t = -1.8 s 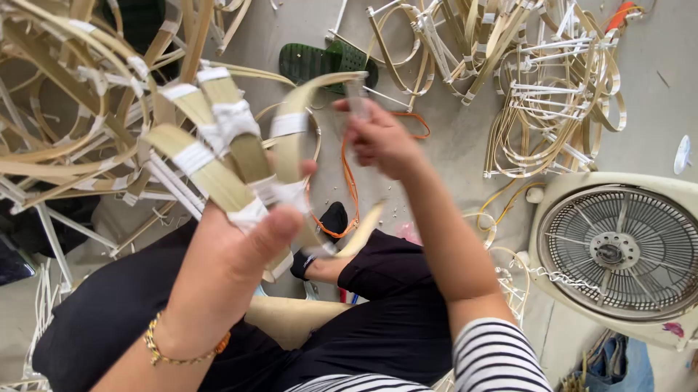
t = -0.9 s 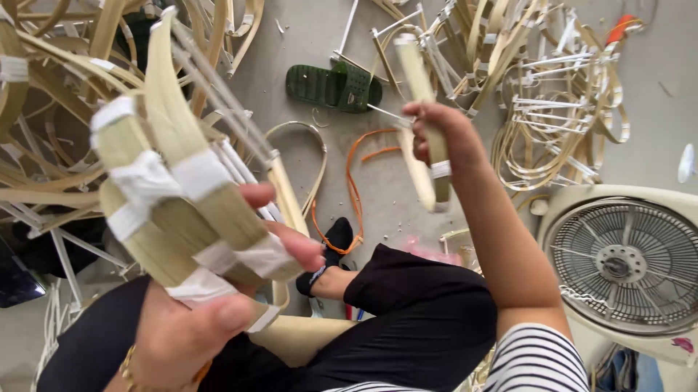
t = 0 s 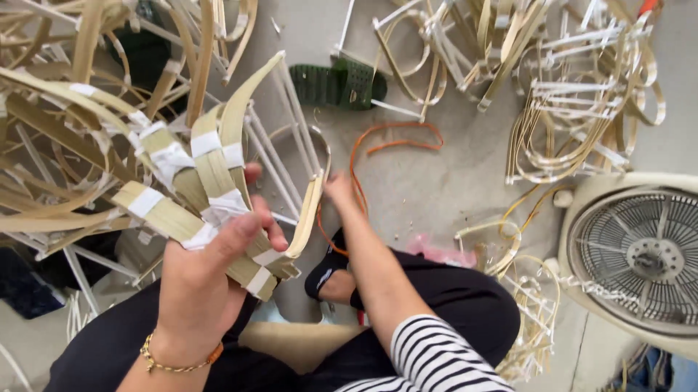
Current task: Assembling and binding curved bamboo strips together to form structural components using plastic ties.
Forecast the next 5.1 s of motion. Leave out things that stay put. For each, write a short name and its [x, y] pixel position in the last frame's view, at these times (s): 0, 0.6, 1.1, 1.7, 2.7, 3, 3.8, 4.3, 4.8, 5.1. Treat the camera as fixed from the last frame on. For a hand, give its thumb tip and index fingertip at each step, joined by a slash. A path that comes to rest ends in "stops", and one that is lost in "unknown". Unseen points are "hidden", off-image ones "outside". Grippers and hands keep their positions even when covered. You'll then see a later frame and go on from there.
bundle of curved bamboo frames: [218, 191] [194, 170] [201, 200] [355, 183] [373, 245] [357, 199] [359, 228] [356, 237] [350, 223] [353, 220]
orange plastic string: [360, 147] [360, 147] [338, 161] [391, 222] [546, 237] [515, 222] [504, 200] [496, 203] [504, 199] [506, 196]
curved bamboo frame with white crossbar: [300, 158] [238, 150] [260, 225] hidden hidden hidden hidden hidden hidden hidden
small bunch of curved bamboo frames: hidden hidden hidden hidden hidden hidden outside outside [17, 172] [45, 188]
left hand: [249, 219]/[252, 178] [233, 172]/[223, 142] [237, 186]/[226, 153] [360, 225]/[307, 205] [276, 93]/[261, 65] [235, 125]/[207, 103] [16, 60]/outside [95, 158]/[81, 143] [112, 209]/[96, 177] [149, 235]/[139, 183]
right hand: [318, 173]/[332, 173] [288, 202]/[275, 184] [322, 225]/[325, 225] [393, 221]/[393, 207] [670, 258]/[596, 290] [605, 231]/[551, 267] [594, 211]/[538, 237] [581, 218]/[530, 240] [590, 215]/[539, 236] [593, 213]/[541, 232]

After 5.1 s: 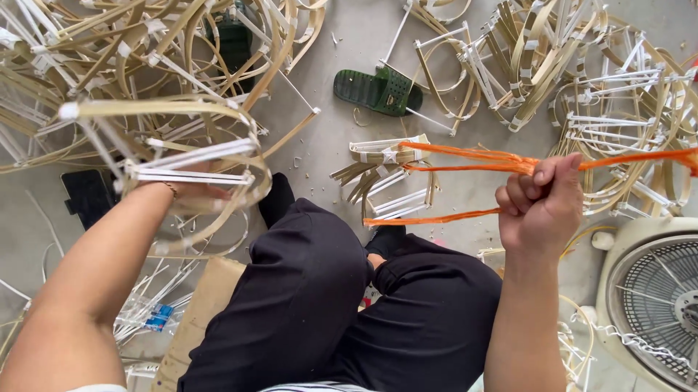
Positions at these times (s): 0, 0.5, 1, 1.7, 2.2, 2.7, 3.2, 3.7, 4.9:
bundle of curved bamboo frames: [387, 177] [396, 180] [405, 164] [414, 202] [410, 205] [417, 208] [384, 200] [395, 169] [358, 170]
orange plastic string: [518, 164] [523, 169] [524, 169] [506, 164] [500, 147] [533, 177] [486, 173] [451, 170] [493, 193]
small bunch of curved bamboo frames: [164, 152] [237, 58] [251, 67] [377, 85] [387, 121] [329, 82] [353, 106] [330, 107] hidden
left hand: [223, 200]/[222, 162] [242, 20]/[241, 49] [252, 145]/[270, 95] [364, 151]/[379, 139] [414, 128]/[419, 114] [395, 184]/[419, 172] [402, 149]/[392, 153] [372, 154]/[325, 118] [441, 101]/[441, 65]
right hand: [586, 160]/[546, 184] [586, 168]/[545, 189] [589, 169]/[544, 198] [501, 154]/[458, 164] [481, 157]/[448, 198] [509, 194]/[474, 239] [526, 171]/[487, 159] [578, 170]/[574, 153] [557, 185]/[508, 204]

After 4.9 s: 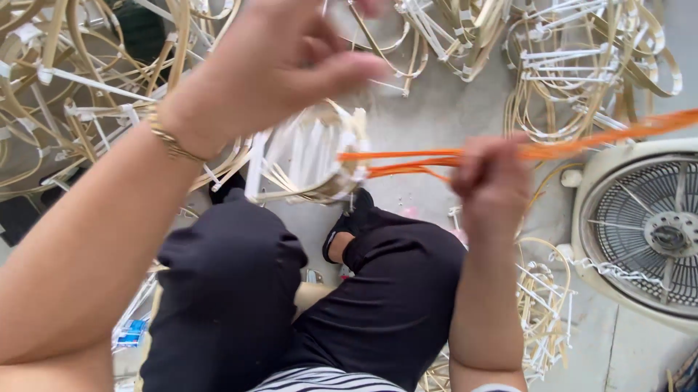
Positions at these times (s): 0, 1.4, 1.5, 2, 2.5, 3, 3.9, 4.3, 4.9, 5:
bundle of curved bamboo frames: [311, 155] [361, 167] [367, 175] [375, 206] [373, 183] [356, 170] [332, 195] [372, 149] [381, 114] [374, 120]
orange plastic string: [458, 159] [446, 157] [450, 150] [442, 127] [463, 135] [430, 127] [509, 151] [485, 138] [487, 114] [481, 112]
small bunch of curved bamboo frames: hidden [138, 75] [126, 80] [349, 138] [302, 109] [301, 112] hidden hidden hidden hidden
left hand: [375, 67]/[371, 22] [190, 145]/[186, 99] [224, 172]/[221, 90] [380, 169]/[369, 131] [353, 156]/[356, 121] [339, 165]/[294, 137] [416, 159]/[446, 100] [215, 217]/[215, 219] [50, 75]/[19, 34] [80, 48]/[30, 27]
right hand: [524, 142]/[476, 169] [485, 128]/[444, 160] [467, 128]/[428, 162] [393, 140]/[376, 149] [435, 123]/[402, 144] [534, 114]/[542, 94] [471, 147]/[453, 163] [575, 128]/[529, 161] [565, 103]/[526, 137] [555, 95]/[516, 134]

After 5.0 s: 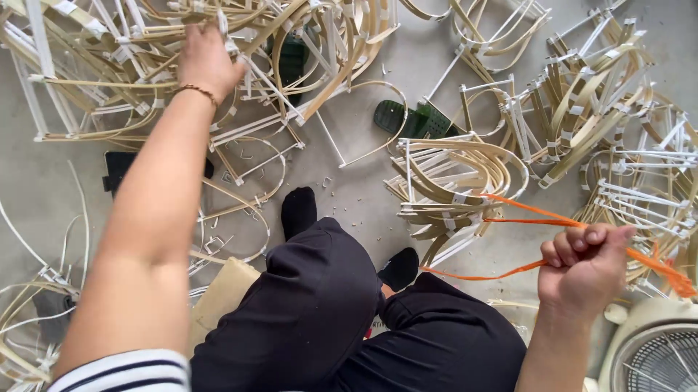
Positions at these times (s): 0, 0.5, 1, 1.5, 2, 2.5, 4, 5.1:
bundle of curved bamboo frames: [458, 194] [431, 208] [435, 207] [444, 196] [440, 192] [461, 191] [458, 198] [455, 195]
orange plastic string: [562, 221] [553, 228] [562, 238] [555, 230] [555, 220] [557, 212] [561, 231] [562, 232]
small bunch of curved bamboo frames: [136, 60] [253, 176] [192, 135] [150, 107] [214, 156] outside [68, 106] [95, 133]
left hand: [245, 61]/[218, 35] [250, 229]/[256, 219] unknown
right hand: [638, 231]/[591, 251] [618, 229]/[578, 246] [627, 242]/[585, 255] [625, 239]/[584, 255] [619, 224]/[581, 247] [628, 211]/[593, 233] [629, 241]/[592, 263] [628, 241]/[592, 263]

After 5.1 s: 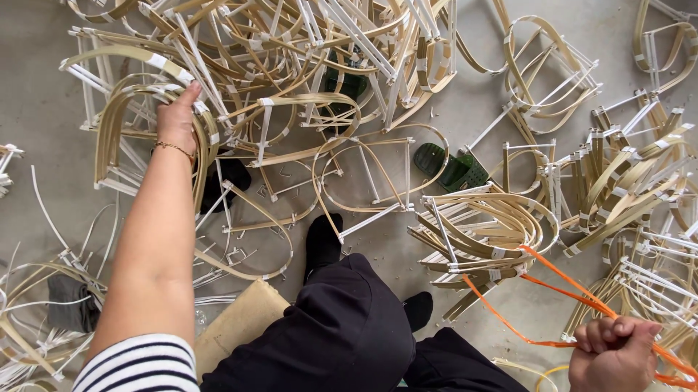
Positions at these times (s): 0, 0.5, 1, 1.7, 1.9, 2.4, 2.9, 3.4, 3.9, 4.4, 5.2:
bundle of curved bamboo frames: [483, 242] [484, 249] [481, 251] [509, 286] [513, 265] [455, 240] [489, 271] [487, 257] [481, 255] [473, 251] [480, 250]
orange plastic string: [589, 303] [591, 306] [562, 294] [566, 293] [589, 303] [630, 337] [581, 313] [591, 314] [588, 303] [584, 298] [590, 302]
small bunch of curved bamboo frames: [147, 114] [124, 116] [369, 135] [464, 193] [467, 223] hidden hidden hidden hidden hidden hidden
small bunch of curved bamboo frames: hidden hidden hidden hidden hidden hidden [391, 174] [391, 174] [330, 184] [200, 170] [240, 202]
left hand: [197, 86]/[193, 86] [144, 80]/[146, 76] [415, 185]/[414, 181] [474, 242]/[452, 187] [512, 199]/[468, 190] [551, 196]/[563, 186] [283, 158]/[270, 142] [329, 202]/[318, 214] [288, 165]/[301, 159] [279, 223]/[266, 220] [309, 229]/[308, 226]
right hand: [659, 327]/[617, 341] [642, 318]/[595, 321] [583, 288]/[534, 272] [634, 316]/[649, 302] [664, 335]/[657, 315] [645, 341]/[600, 342] [663, 354]/[615, 360] [648, 338]/[602, 346] [651, 335]/[608, 345] [651, 325]/[608, 336] [647, 327]/[604, 339]

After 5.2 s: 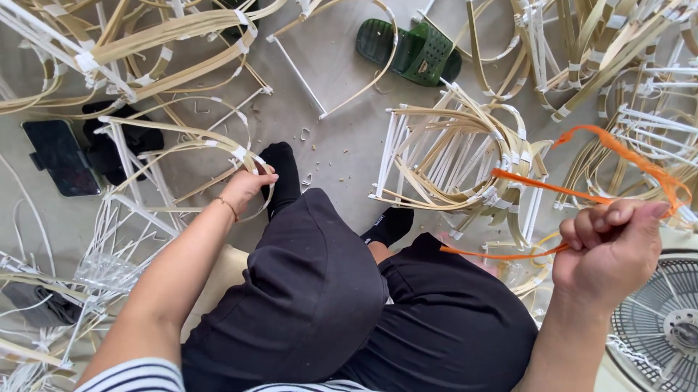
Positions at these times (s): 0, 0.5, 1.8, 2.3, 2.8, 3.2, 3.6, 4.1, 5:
bundle of curved bamboo frames: [458, 161] [465, 159] [468, 201] [434, 184] [452, 189] [460, 151] [410, 187] [410, 178] [387, 178]
orange plastic string: [594, 196] [600, 197] [551, 150] [427, 186] [436, 220] [427, 212] [542, 250] [508, 225] [509, 187]
small bunch of curved bamboo frames: [180, 169] [191, 154] [396, 136] hidden hidden hidden hidden hidden hidden
left hand: [274, 176]/[272, 173] [276, 143]/[268, 143] [452, 183]/[421, 155] unknown
right hand: [667, 214]/[611, 236] [665, 212]/[609, 233] [565, 175]/[539, 166] [477, 125]/[473, 132] [481, 141]/[472, 146] [466, 228]/[468, 192] [613, 206]/[564, 221] [560, 213]/[522, 231] [571, 188]/[537, 206]

